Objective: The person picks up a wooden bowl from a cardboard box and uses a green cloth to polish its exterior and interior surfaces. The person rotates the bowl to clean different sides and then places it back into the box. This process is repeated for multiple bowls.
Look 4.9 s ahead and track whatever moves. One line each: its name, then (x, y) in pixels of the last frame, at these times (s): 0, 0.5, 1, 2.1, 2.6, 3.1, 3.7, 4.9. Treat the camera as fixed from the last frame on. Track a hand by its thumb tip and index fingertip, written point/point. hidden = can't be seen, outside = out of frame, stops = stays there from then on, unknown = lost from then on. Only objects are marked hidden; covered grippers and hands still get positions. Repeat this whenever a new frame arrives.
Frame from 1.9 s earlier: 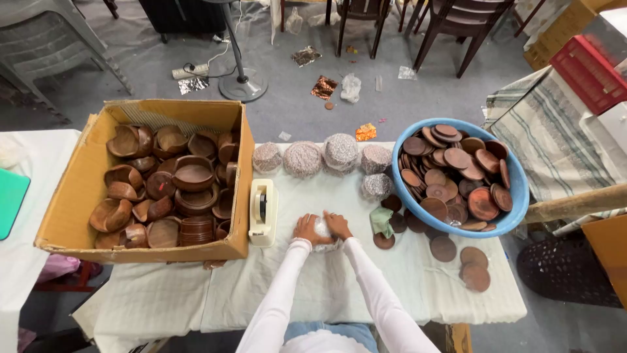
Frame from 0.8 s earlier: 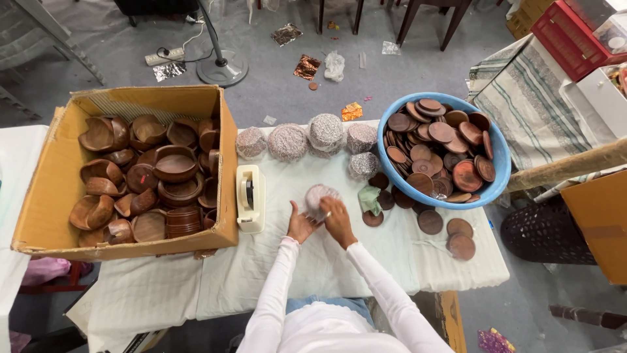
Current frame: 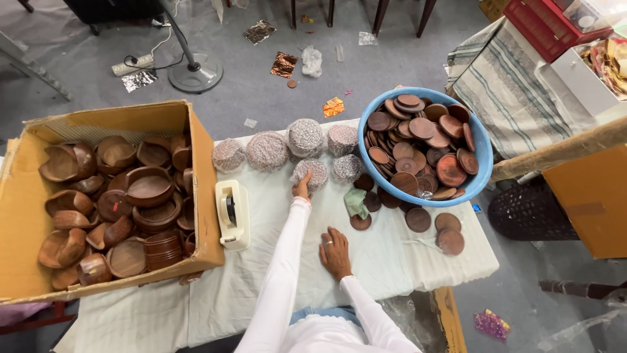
ribbed dark wooden bowl: (163, 250) (163, 250) (163, 250) hidden (160, 242) (150, 232) (131, 198) (308, 214)
green cloth: (356, 203) (356, 203) (356, 203) (356, 203) (356, 203) (356, 203) (356, 203) (349, 222)
left hand: (309, 170)/(299, 179) (319, 177)/(308, 183) (317, 171)/(309, 185) (183, 182)/(157, 167) (177, 241)/(147, 226) (170, 230)/(144, 231) (153, 207)/(128, 210) (313, 230)/(305, 220)
right hand: (321, 245)/(324, 233) (321, 244)/(323, 233) (321, 244)/(323, 232) (316, 244)/(318, 233) (313, 244)/(316, 233) (314, 244)/(316, 233) (315, 243)/(318, 233) (356, 212)/(354, 211)

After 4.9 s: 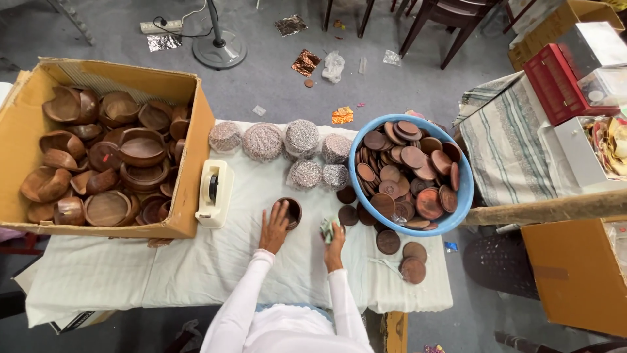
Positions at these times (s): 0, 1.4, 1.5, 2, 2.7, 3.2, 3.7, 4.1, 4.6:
green cloth: (327, 230) (292, 213) (291, 213) (310, 228) (313, 255) (321, 235) (319, 228) (308, 249) (320, 238)
left hand: (290, 229)/(284, 218) (287, 226)/(286, 217) (289, 225)/(287, 218) (288, 216)/(282, 215) stops
right hand: (335, 223)/(334, 221) (293, 208)/(297, 200) (292, 208)/(295, 200) (304, 224)/(314, 219) (322, 237)/(337, 231) (334, 227)/(334, 225) (334, 225)/(326, 224) (314, 243)/(328, 244) (332, 237)/(332, 227)

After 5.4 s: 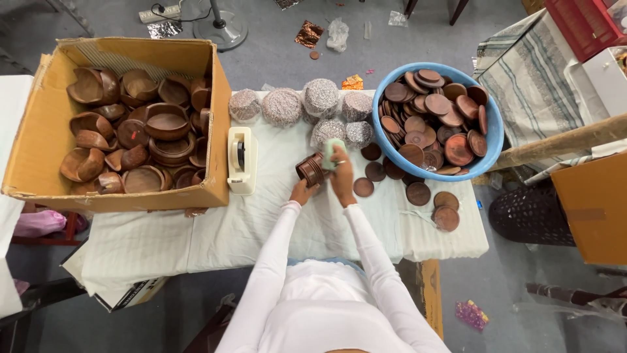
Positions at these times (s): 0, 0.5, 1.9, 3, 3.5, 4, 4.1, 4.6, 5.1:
ribbed dark wooden bowl: (312, 170) hidden (302, 170) (300, 169) (300, 178) (307, 181) (306, 179) (310, 180) (303, 186)
green cloth: (332, 153) (304, 163) (317, 157) (313, 159) (318, 163) (323, 167) (319, 167) (323, 170) (314, 170)
left hand: (322, 186)/(314, 179) (308, 187)/(307, 184) (303, 177)/(296, 173) (302, 177)/(297, 174) (304, 190)/(300, 184) (309, 194)/(304, 188) (310, 195)/(305, 190) (310, 194)/(307, 190) (313, 202)/(310, 190)
right hand: (333, 167)/(332, 154) (298, 172)/(293, 157) (307, 171)/(304, 159) (308, 176)/(305, 160) (297, 163)/(299, 161) (320, 172)/(320, 165) (316, 171)/(316, 165) (324, 173)/(321, 167) (309, 180)/(308, 170)

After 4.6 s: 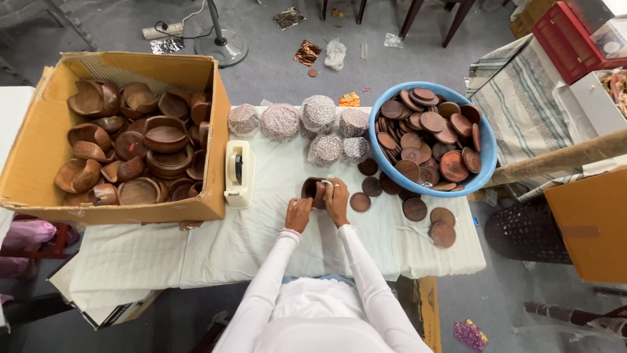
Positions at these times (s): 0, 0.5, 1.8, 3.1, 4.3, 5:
green cloth: (327, 182) (318, 182) (309, 179) (307, 184) (302, 178) (294, 188)
left hand: (313, 207)/(310, 203) (316, 214)/(313, 203) (314, 216)/(297, 182) (299, 218)/(288, 189) (305, 214)/(289, 184) (296, 196)/(291, 176)
right hand: (328, 186)/(325, 179) (313, 193)/(312, 183) (306, 181)/(302, 171) (305, 174)/(299, 179) (297, 167)/(298, 176) (294, 192)/(298, 178)

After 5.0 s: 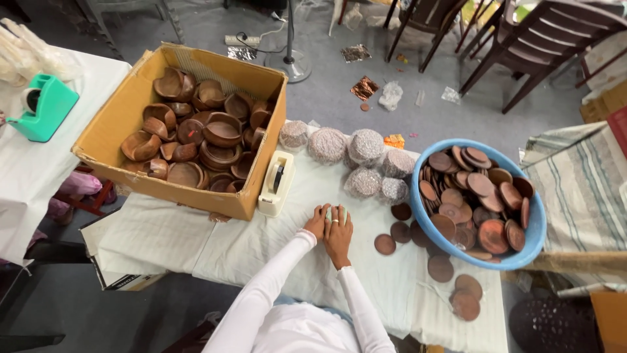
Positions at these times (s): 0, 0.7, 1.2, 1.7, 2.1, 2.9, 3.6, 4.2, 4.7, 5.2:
green cloth: (330, 214) (347, 202) (347, 203) (346, 204) (338, 207) (352, 212) (342, 209) stops
left hand: (328, 223)/(329, 201) (330, 232)/(331, 196) (329, 225)/(331, 193) (332, 233)/(332, 201) (336, 215)/(335, 201) (337, 239)/(338, 208) (341, 242)/(334, 214) (338, 217)/(337, 208) (345, 237)/(334, 205) (340, 239)/(336, 208)
right hand: (329, 218)/(336, 206) (339, 191)/(338, 194) (327, 201)/(336, 191) (340, 194)/(340, 194) (333, 207)/(345, 197) (350, 198)/(343, 205) (344, 198)/(351, 198) (337, 211)/(350, 200) (330, 192)/(339, 200) (359, 198)/(348, 202)

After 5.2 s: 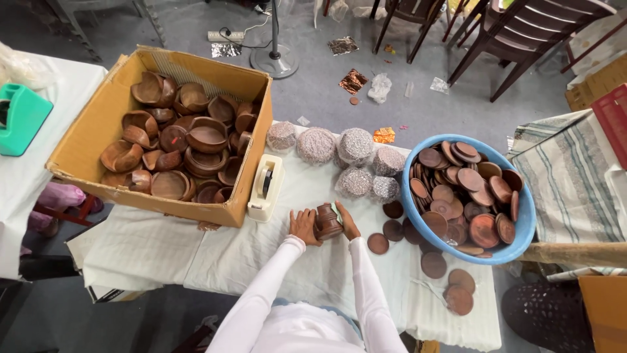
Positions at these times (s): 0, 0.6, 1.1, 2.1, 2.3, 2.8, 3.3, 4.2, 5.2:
ribbed dark wooden bowl: (327, 222) (324, 218) (326, 224) (322, 213) (316, 214) (324, 217) (337, 218) (322, 216) (314, 222)
green cloth: (322, 215) (327, 218) (334, 215) (324, 216) (324, 208) (348, 219) (340, 217) (323, 212) (316, 209)
left hand: (321, 243)/(315, 212) (320, 232)/(320, 219) (327, 248)/(318, 217) (320, 212)/(315, 198) (322, 216)/(314, 201) (330, 233)/(325, 217) (325, 229)/(318, 212) (328, 220)/(313, 202) (321, 241)/(309, 221)
right hand: (338, 200)/(328, 204) (322, 220)/(338, 208) (333, 210)/(334, 218) (317, 217)/(335, 204) (319, 209)/(335, 196) (343, 210)/(343, 212) (316, 212)/(319, 195) (324, 216)/(331, 202) (318, 210)/(325, 199)

